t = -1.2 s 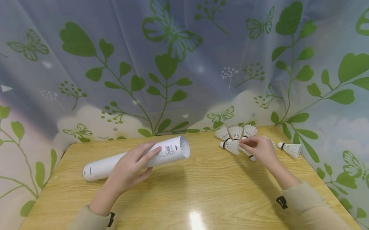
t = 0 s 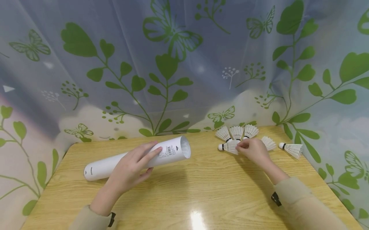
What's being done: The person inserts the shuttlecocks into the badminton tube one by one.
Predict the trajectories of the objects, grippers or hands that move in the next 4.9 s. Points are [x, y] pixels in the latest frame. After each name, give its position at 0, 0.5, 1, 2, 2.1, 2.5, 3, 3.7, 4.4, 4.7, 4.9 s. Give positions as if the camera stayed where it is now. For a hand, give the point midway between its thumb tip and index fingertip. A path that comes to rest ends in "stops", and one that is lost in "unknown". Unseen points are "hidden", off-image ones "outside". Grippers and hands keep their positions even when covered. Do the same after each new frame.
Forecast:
white feather shuttlecock: [229, 148] [226, 139] [216, 135] [192, 147] [191, 147] [190, 148] hidden hidden hidden hidden hidden
right hand: [234, 146] [231, 139] [223, 136] [199, 149] [197, 150] [192, 152] [187, 153] [188, 153] [213, 140] [228, 137] [234, 138]

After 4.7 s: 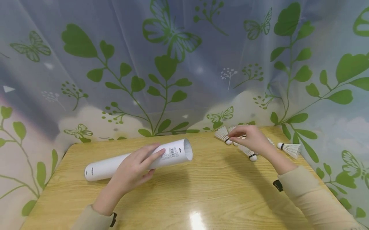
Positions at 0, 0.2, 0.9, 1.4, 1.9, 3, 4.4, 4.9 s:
white feather shuttlecock: [248, 152] [248, 152] [248, 152] [249, 152] [245, 149] [217, 133] [192, 146] [189, 148]
right hand: [227, 137] [233, 138] [243, 140] [243, 143] [244, 141] [221, 129] [192, 153] [190, 154]

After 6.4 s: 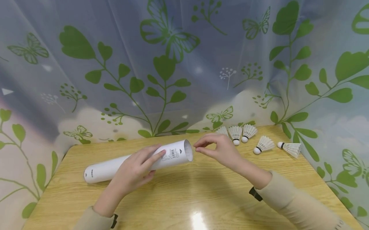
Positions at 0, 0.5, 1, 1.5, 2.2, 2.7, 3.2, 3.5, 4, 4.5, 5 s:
white feather shuttlecock: [264, 145] [264, 145] [264, 145] [264, 145] [264, 146] [264, 146] [262, 144] [258, 141] [242, 137] [225, 138] [210, 142]
right hand: [195, 147] [220, 132] [247, 128] [261, 132] [268, 139] [267, 140] [263, 137] [258, 135] [244, 133] [228, 135] [215, 139]

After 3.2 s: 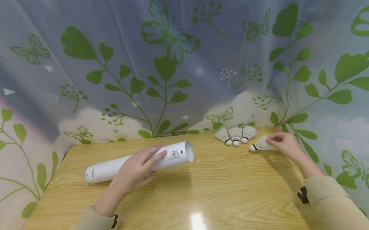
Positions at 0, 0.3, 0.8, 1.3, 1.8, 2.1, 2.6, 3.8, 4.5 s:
white feather shuttlecock: [261, 144] [257, 142] [241, 138] [224, 138] [209, 142] [201, 145] [194, 149] hidden hidden
right hand: [263, 138] [258, 136] [244, 134] [227, 136] [215, 140] [207, 144] [196, 150] [189, 157] [212, 142]

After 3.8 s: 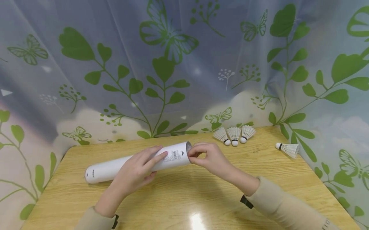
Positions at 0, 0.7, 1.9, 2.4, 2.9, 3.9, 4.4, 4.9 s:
right hand: [188, 157] [211, 142] [284, 131] [293, 143] [293, 148] [291, 149] [293, 150] [290, 149]

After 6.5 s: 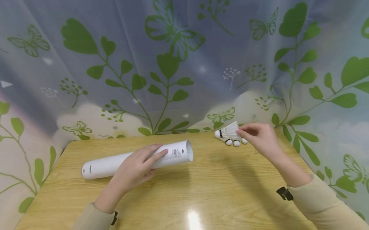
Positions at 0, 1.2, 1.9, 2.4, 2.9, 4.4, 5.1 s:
white feather shuttlecock: [228, 132] [192, 149] hidden hidden hidden hidden hidden
right hand: [235, 131] [192, 150] [187, 153] [194, 145] [227, 128] [253, 130] [254, 133]

